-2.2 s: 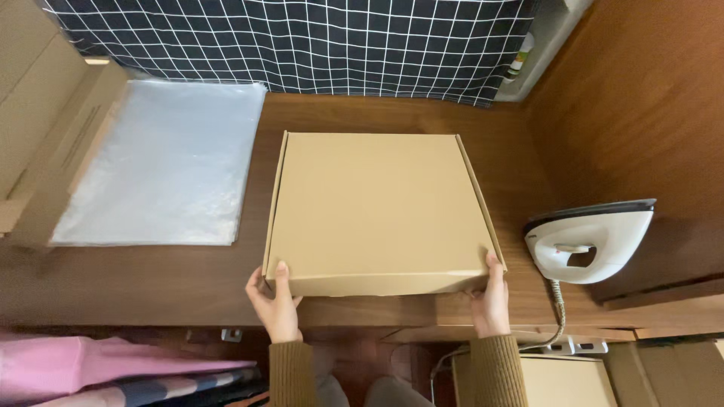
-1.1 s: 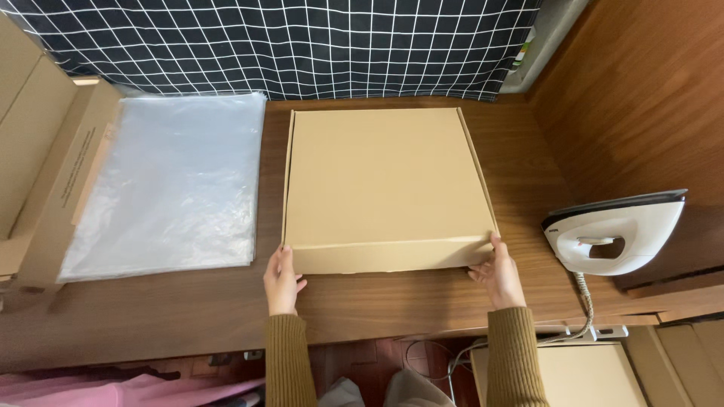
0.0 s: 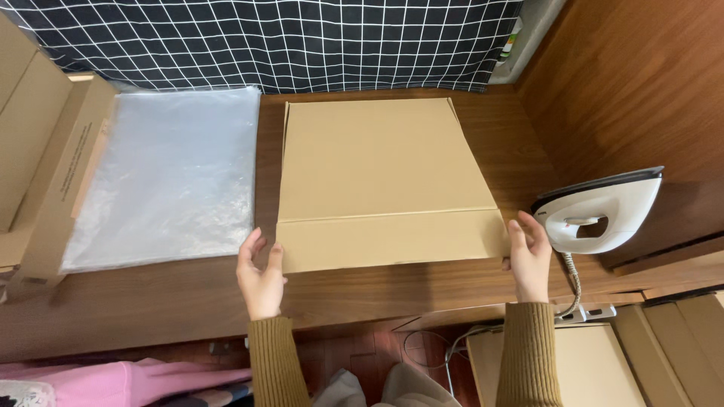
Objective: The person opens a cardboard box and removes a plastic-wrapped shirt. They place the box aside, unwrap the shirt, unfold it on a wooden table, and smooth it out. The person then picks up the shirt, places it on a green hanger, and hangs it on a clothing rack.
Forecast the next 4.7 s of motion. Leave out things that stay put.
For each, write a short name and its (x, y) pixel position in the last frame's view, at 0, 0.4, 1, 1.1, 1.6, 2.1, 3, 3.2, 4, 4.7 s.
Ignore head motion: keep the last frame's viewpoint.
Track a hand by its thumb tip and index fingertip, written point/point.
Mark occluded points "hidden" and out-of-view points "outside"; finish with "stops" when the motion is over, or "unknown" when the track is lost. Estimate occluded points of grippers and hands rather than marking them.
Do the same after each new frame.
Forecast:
brown cardboard mailer box: (382, 181) (380, 182) (381, 182) (381, 183) (380, 179) (379, 177) (390, 103) (386, 91) (381, 103) (412, 105)
left hand: (278, 244)/(258, 230) (284, 257)/(264, 241) (291, 236)/(264, 230) (292, 233)/(265, 225) (284, 229)/(266, 227) (257, 206)/(292, 218) (259, 77)/(247, 47) (278, 46)/(259, 12) (286, 72)/(289, 74) (331, 79)/(328, 71)
right hand: (514, 222)/(521, 216) (493, 242)/(504, 229) (486, 227)/(481, 224) (483, 223)/(475, 224) (485, 219)/(469, 241) (525, 195)/(493, 206) (561, 62)/(519, 42) (539, 36)/(512, 20) (476, 57)/(463, 56) (508, 69)/(504, 64)

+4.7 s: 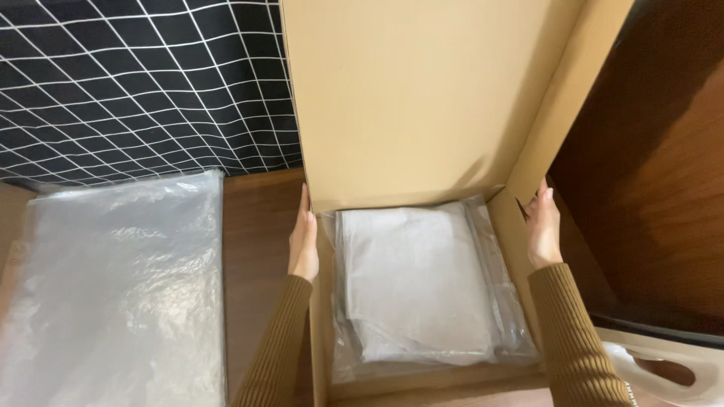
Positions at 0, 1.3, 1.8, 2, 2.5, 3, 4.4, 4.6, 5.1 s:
plastic-wrapped light grey shirt: (421, 285) (414, 287) (416, 290) (415, 290) (417, 282) (422, 301) (84, 368) (84, 355) (114, 329)
left hand: (308, 210)/(303, 185) (359, 326)/(328, 306) (354, 318)/(335, 303) (360, 317)/(340, 301) (362, 289)/(333, 287) (373, 310)/(347, 301) outside outside (16, 396)/(40, 389)
right hand: (551, 180)/(539, 160) (496, 301)/(505, 281) (496, 304)/(506, 291) (499, 306)/(501, 290) (490, 294)/(500, 283) (503, 299)/(499, 294) (220, 295)/(216, 298) (183, 285)/(184, 287) (194, 273)/(199, 275)

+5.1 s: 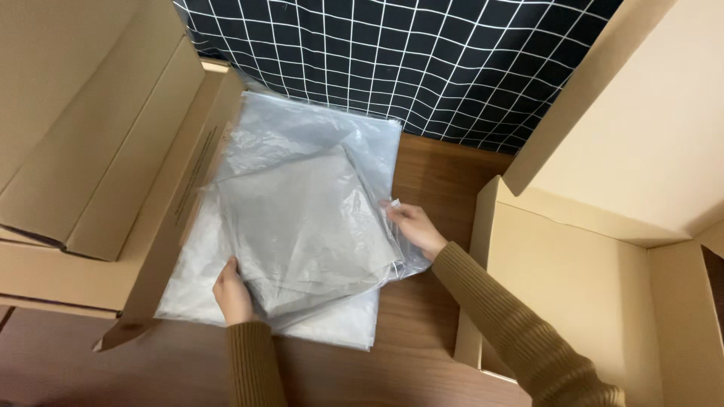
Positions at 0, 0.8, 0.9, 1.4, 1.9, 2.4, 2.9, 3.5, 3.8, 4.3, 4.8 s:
brown cardboard mailer box: (597, 237) (597, 237) (597, 237) (597, 237) (597, 237) (614, 234) (598, 241) (547, 228) (559, 208) (611, 215) (641, 278)
left hand: (233, 255)/(235, 258) (309, 256)/(269, 237) (344, 257)/(310, 234) (508, 267)/(489, 235) (544, 211)/(523, 181) (583, 213)/(554, 170) (565, 254)/(549, 200) (493, 227)/(472, 196) (514, 209)/(483, 167) (599, 214)/(576, 157) (617, 268)/(640, 219)
right hand: (383, 210)/(379, 213) (485, 205)/(475, 191) (510, 219)/(500, 206) (649, 290)/(642, 274) outside outside outside (660, 256)/(684, 240) (685, 244)/(707, 223) outside outside

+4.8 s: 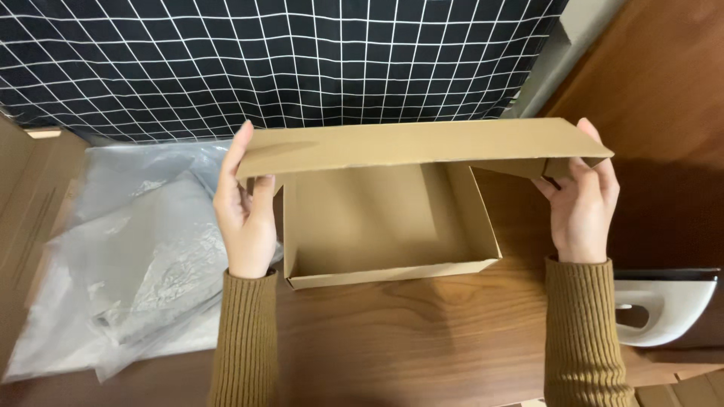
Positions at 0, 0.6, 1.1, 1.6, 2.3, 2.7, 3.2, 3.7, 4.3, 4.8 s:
left hand: (266, 172)/(246, 128) (281, 256)/(281, 232) (288, 283)/(291, 264) (287, 289)/(291, 263) (272, 237)/(254, 202) (271, 245)/(274, 231) (259, 254)/(259, 219) (270, 250)/(255, 220) (282, 246)/(258, 228) (272, 236)/(265, 233)
right hand: (574, 160)/(582, 122) (535, 252)/(526, 212) (501, 282)/(495, 251) (502, 282)/(496, 249) (552, 216)/(541, 178) (550, 224)/(543, 187) (580, 215)/(537, 188) (524, 226)/(536, 195) (511, 223)/(543, 198) (532, 207)/(515, 214)

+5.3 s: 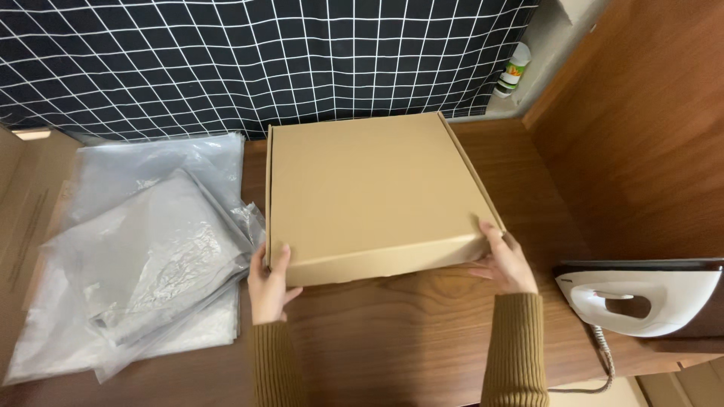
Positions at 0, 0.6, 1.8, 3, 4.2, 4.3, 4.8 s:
brown cardboard mailer box: (376, 198) (390, 171) (377, 300) outside outside outside outside
left hand: (286, 241)/(265, 241) (286, 267)/(265, 259) outside/(208, 394) outside outside outside/(536, 406) outside/(698, 358)
right hand: (481, 215)/(495, 227) (513, 239)/(507, 237) outside outside outside outside outside

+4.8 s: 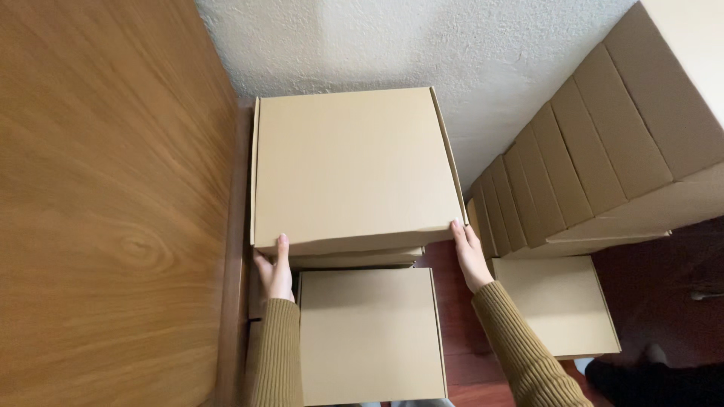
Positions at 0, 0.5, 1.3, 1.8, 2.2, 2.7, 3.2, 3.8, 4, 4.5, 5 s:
brown cardboard mailer box: (355, 170) (398, 123) (390, 122) (390, 122) (390, 122) (390, 122) (390, 122) (390, 122) (390, 122) hidden hidden
left hand: (285, 230)/(254, 241) (323, 163)/(298, 174) (320, 220)/(317, 206) (296, 268)/(309, 270) (257, 343)/(284, 375) outside outside outside outside outside outside
right hand: (454, 222)/(456, 217) (477, 168)/(485, 176) (512, 220)/(511, 211) (536, 281)/(514, 281) (550, 299)/(536, 329) (525, 348)/(520, 368) outside outside outside outside outside

